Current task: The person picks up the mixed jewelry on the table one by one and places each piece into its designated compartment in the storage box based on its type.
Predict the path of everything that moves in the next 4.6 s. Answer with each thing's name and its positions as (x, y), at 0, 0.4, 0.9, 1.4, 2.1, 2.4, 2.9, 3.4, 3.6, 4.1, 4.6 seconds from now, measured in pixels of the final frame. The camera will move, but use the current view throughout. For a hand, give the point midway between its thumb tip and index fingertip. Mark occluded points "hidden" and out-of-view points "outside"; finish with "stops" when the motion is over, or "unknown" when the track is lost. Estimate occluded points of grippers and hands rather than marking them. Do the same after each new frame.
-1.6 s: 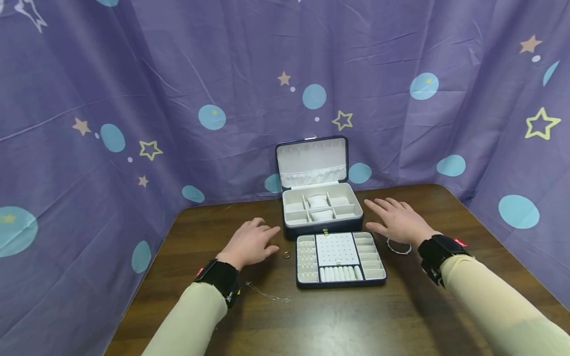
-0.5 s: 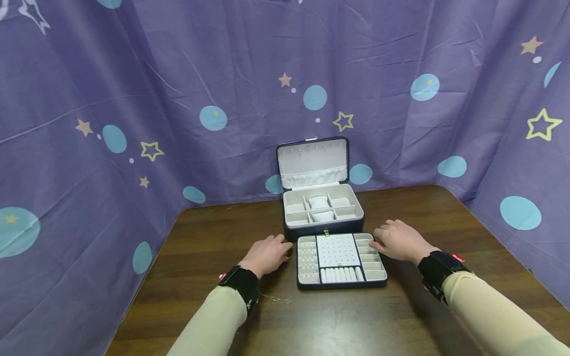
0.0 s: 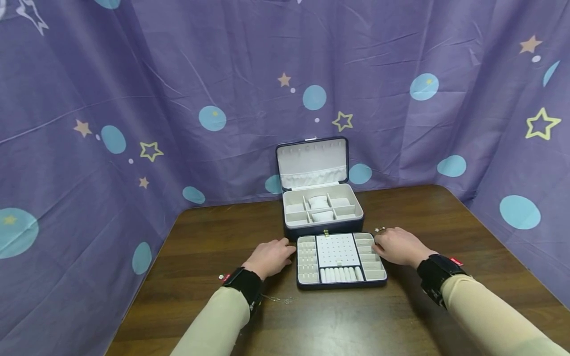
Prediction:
left hand: (286, 257) (281, 259) (278, 258) (277, 256) (272, 257) (270, 256) (268, 255) (275, 252) (279, 252) (288, 255) (293, 256)

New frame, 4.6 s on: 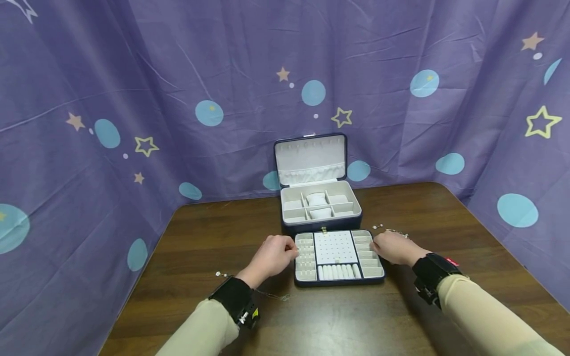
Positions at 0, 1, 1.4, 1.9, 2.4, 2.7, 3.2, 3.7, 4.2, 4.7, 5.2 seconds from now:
small gold ring: (298, 250) (308, 255) (312, 258) (316, 260) (317, 262) (318, 264) (318, 267) (319, 268) hidden hidden hidden
left hand: (291, 254) (299, 258) (304, 259) (307, 262) (310, 263) (311, 265) (311, 268) (312, 269) (312, 270) (311, 272) (309, 274)

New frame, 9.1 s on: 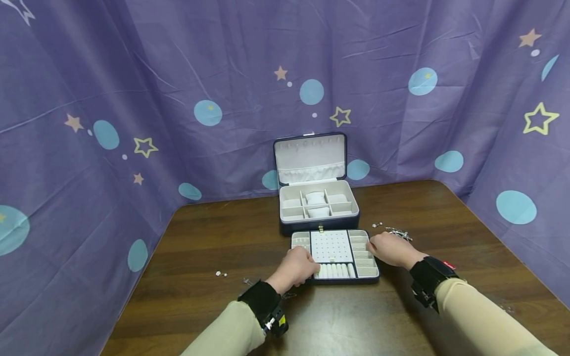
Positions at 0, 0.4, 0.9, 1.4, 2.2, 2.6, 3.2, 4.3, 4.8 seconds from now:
left hand: (305, 271) (305, 272) (305, 272) (306, 272) (306, 273) (306, 273) (307, 273) (279, 247) (284, 254)

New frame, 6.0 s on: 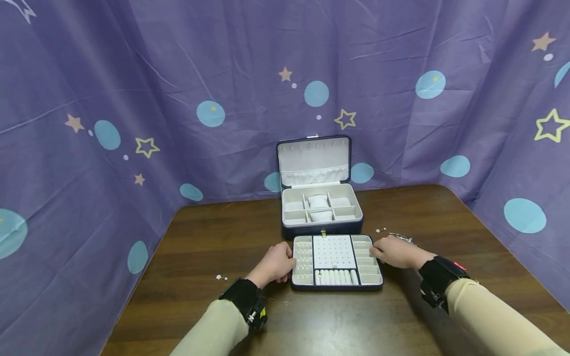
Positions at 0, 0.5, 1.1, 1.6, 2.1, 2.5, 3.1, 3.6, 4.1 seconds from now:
right hand: (365, 256) (365, 256) (364, 253) (372, 237) (377, 232) (381, 231) (381, 230) (379, 227) (377, 227)

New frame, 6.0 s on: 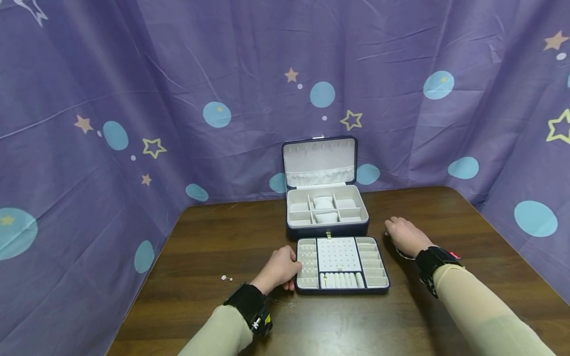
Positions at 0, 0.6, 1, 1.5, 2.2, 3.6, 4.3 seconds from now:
pearl drop earring: (387, 233) (383, 233) (381, 232) (378, 233) (374, 236) (367, 246) (359, 255)
right hand: (384, 232) (380, 235) (379, 233) (377, 234) (374, 237) (363, 246) (358, 253)

